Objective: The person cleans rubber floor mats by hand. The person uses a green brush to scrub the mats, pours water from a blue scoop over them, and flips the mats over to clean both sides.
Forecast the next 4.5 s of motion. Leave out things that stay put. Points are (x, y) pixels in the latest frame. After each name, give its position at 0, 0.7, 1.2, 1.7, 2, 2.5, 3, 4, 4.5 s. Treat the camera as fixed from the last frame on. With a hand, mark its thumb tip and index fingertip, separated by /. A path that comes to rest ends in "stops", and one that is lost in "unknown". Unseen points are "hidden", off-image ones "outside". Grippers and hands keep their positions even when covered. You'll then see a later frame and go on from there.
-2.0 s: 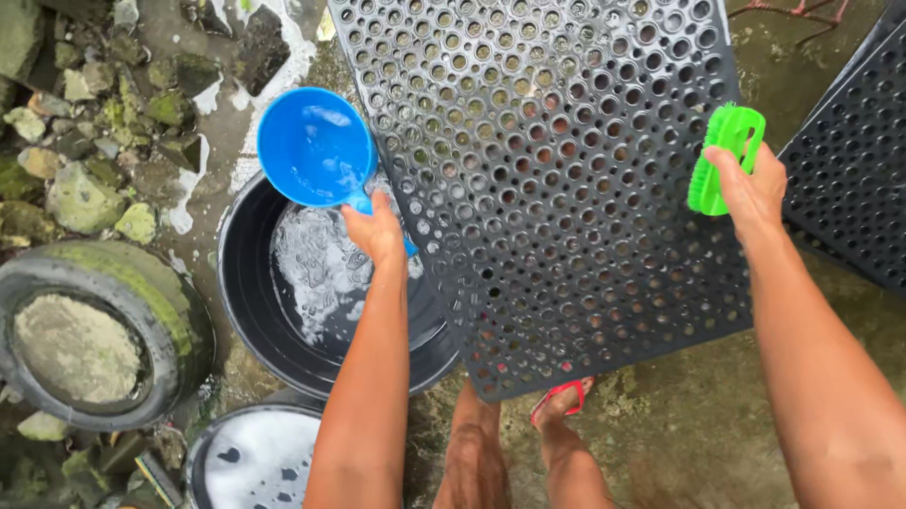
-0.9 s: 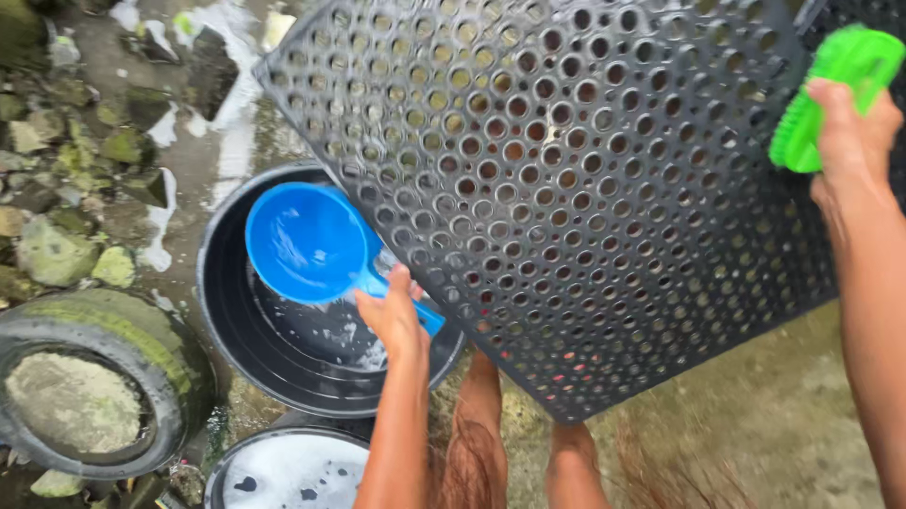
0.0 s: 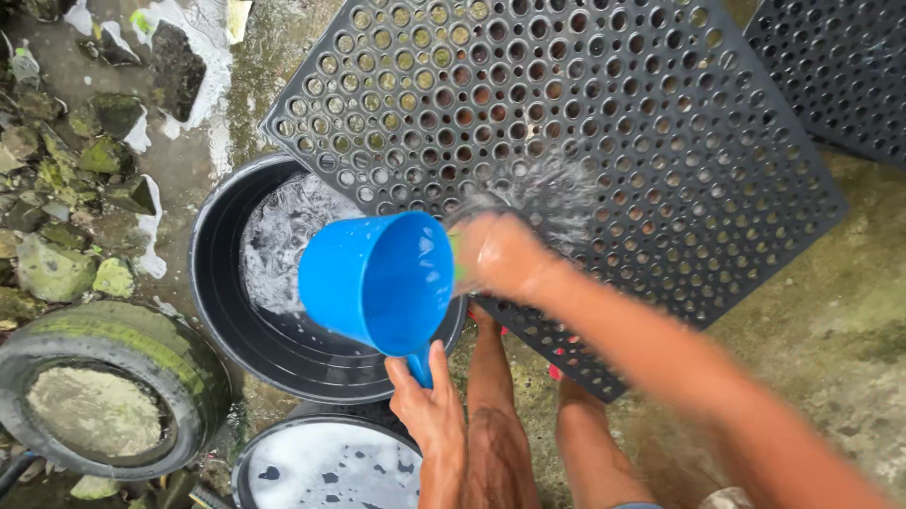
blue plastic water scoop: (379, 283) (401, 276) (372, 272) (367, 271) (356, 265) (332, 234) (337, 238) (430, 179) (737, 202)
green scrub brush: (457, 257) (617, 52) (433, 176) (461, 253) (372, 161) (432, 225) (459, 169) (511, 235) (541, 232)
left hand: (435, 346)/(412, 346) (436, 339)/(427, 334) (411, 336)/(396, 323) (410, 331)/(403, 333) (410, 326)/(402, 332) (397, 302)/(386, 307) (400, 305)/(389, 311) (429, 261)/(455, 266) (530, 255)/(543, 227)
right hand: (458, 266)/(459, 224) (570, 111)/(616, 62) (444, 220)/(444, 158) (465, 259)/(437, 209) (394, 207)/(376, 155) (422, 212)/(414, 170) (479, 190)/(499, 143) (505, 254)/(518, 210) (657, 272)/(636, 268)

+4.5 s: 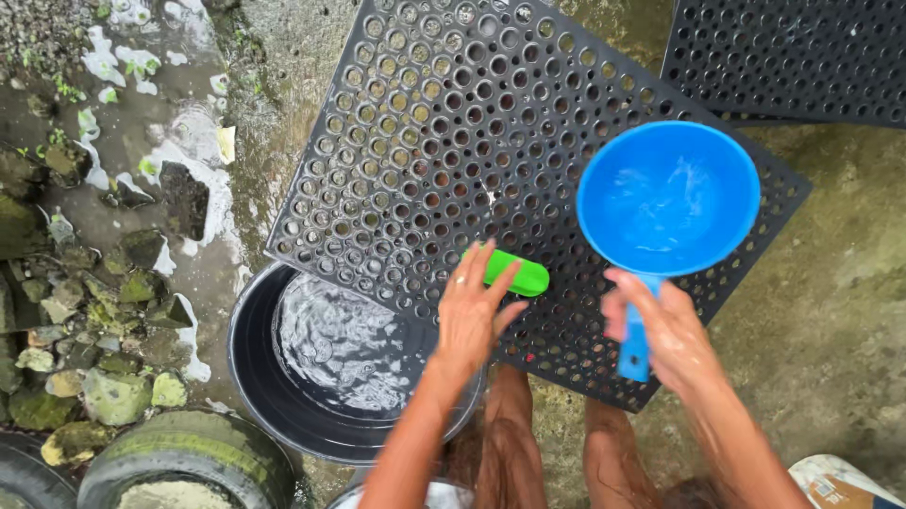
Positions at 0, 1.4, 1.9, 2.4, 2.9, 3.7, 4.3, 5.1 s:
blue plastic water scoop: (667, 201) (754, 147) (696, 171) (588, 397) (397, 304) (433, 370) (538, 260) (512, 210)
green scrub brush: (514, 273) (618, 89) (569, 204) (447, 224) (318, 376) (364, 357) (435, 280) (370, 240)
left hand: (511, 296)/(514, 268) (603, 134)/(594, 116) (572, 228)/(552, 196) (469, 253)/(446, 244) (334, 369)/(285, 375) (373, 356)/(374, 349) (447, 278)/(434, 285) (388, 254)/(327, 243)
right hand: (621, 280)/(606, 280) (692, 244)/(718, 231) (689, 255)/(685, 257) (667, 436)/(641, 403) (447, 324)/(433, 304) (490, 411)/(478, 396) (570, 338)/(565, 322) (540, 279)/(539, 278)

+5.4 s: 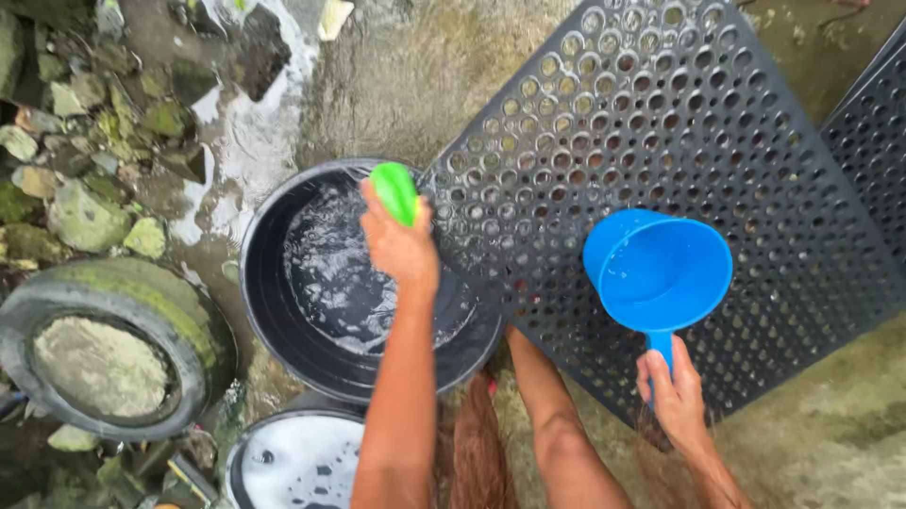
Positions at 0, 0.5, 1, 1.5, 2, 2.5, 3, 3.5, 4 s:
blue plastic water scoop: (658, 271) (662, 265) (665, 273) (663, 278) (662, 279) (615, 267) (728, 215) (709, 238) (693, 252)
green scrub brush: (395, 195) (449, 239) (509, 265) (460, 228) (464, 155) (481, 166) (471, 159) (481, 182) (503, 145)
left hand: (451, 227)/(391, 191) (466, 247)/(412, 213) (521, 272)/(472, 230) (485, 232)/(436, 197) (488, 170)/(434, 137) (516, 180)/(462, 142) (510, 168)/(462, 143) (523, 177)/(477, 147) (547, 144)/(492, 106)
right hand: (651, 355)/(644, 353) (650, 343)/(642, 343) (652, 347)/(643, 337) (652, 352)/(642, 343) (646, 358)/(637, 343) (614, 362)/(637, 338) (706, 302)/(692, 291) (732, 273)/(763, 259) (720, 288)/(758, 276)

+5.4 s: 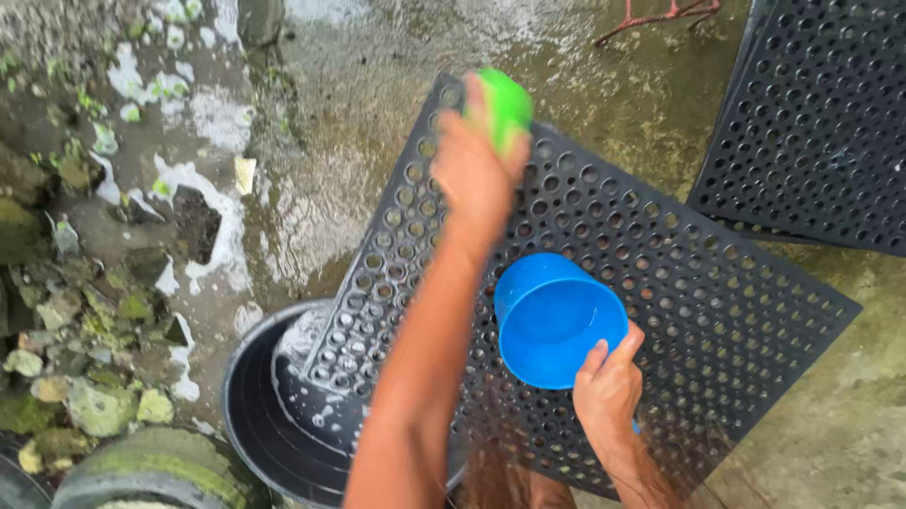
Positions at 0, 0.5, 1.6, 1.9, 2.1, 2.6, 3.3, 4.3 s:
blue plastic water scoop: (559, 322) (566, 325) (562, 275) (623, 269) (625, 273) (627, 278) (631, 281) (641, 274)
green scrub brush: (501, 110) (514, 225) (464, 219) (442, 78) (414, 224) (372, 272) (512, 123) (484, 277)
left hand: (520, 138)/(472, 75) (514, 235)/(505, 166) (467, 221)/(439, 167) (462, 105)/(416, 57) (434, 203)/(386, 177) (399, 243)/(352, 230) (525, 168)/(497, 115) (484, 297)/(441, 264)
right hand: (601, 342)/(625, 318) (607, 341)/(620, 323) (608, 259)/(626, 237) (665, 278)/(697, 260) (661, 284)/(694, 264) (663, 284)/(697, 265) (672, 284)/(706, 265) (681, 276)/(718, 256)

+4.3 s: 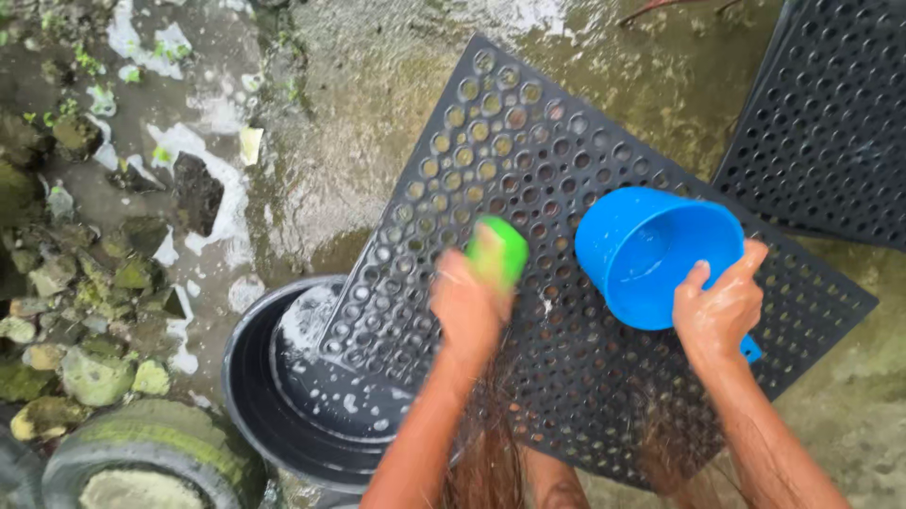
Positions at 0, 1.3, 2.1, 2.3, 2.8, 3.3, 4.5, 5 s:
blue plastic water scoop: (658, 259) (539, 434) (436, 336) (420, 380) outside outside (266, 351) (313, 265)
green scrub brush: (497, 254) (481, 235) (350, 482) (369, 488) (365, 405) (370, 283) (462, 199) (452, 137)
left hand: (495, 276)/(453, 240) (493, 268)/(471, 222) (361, 472)/(324, 470) (380, 477)/(346, 481) (381, 415)/(352, 394) (382, 301)/(365, 285) (473, 226)/(460, 194) (476, 263)/(469, 233)
right hand: (700, 262)/(740, 242) (584, 442)/(575, 418) (451, 355)/(421, 339) (442, 388)/(433, 352) (382, 505)/(342, 463) (339, 459)/(300, 415) (410, 327)/(395, 273) (456, 276)/(455, 206)

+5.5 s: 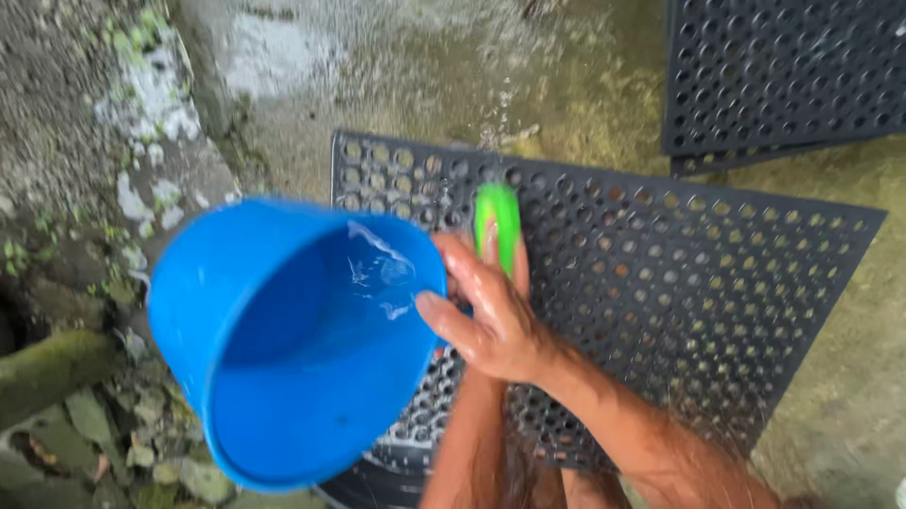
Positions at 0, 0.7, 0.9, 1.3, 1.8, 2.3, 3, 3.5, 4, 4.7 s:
blue plastic water scoop: (297, 336) (301, 358) (313, 373) (356, 325) (290, 365) (243, 443) outside (777, 336) (779, 396) outside
green scrub brush: (495, 229) (402, 159) (559, 230) (639, 241) (598, 270) (441, 337) (441, 267) (343, 425) (426, 405) outside
black perforated rubber mat: (573, 322) (573, 322) (573, 322) (573, 322) (573, 322) (573, 322) (573, 322) (585, 259) (564, 257) (609, 405)
left hand: (519, 240)/(503, 205) (456, 190)/(437, 162) (525, 207)/(510, 177) (604, 236)/(597, 202) (588, 283)/(580, 253) (476, 326)/(453, 298) (449, 295)/(421, 270) (335, 420)/(341, 408) (415, 415)/(422, 385) outside
right hand: (419, 303)/(407, 254) (430, 311)/(417, 282) (432, 309)/(414, 281) (471, 284)/(466, 251) (419, 332)/(412, 297) (359, 394)/(350, 357) (305, 496)/(281, 480) (765, 345)/(757, 328) (770, 399)/(764, 388) (874, 426)/(851, 404)

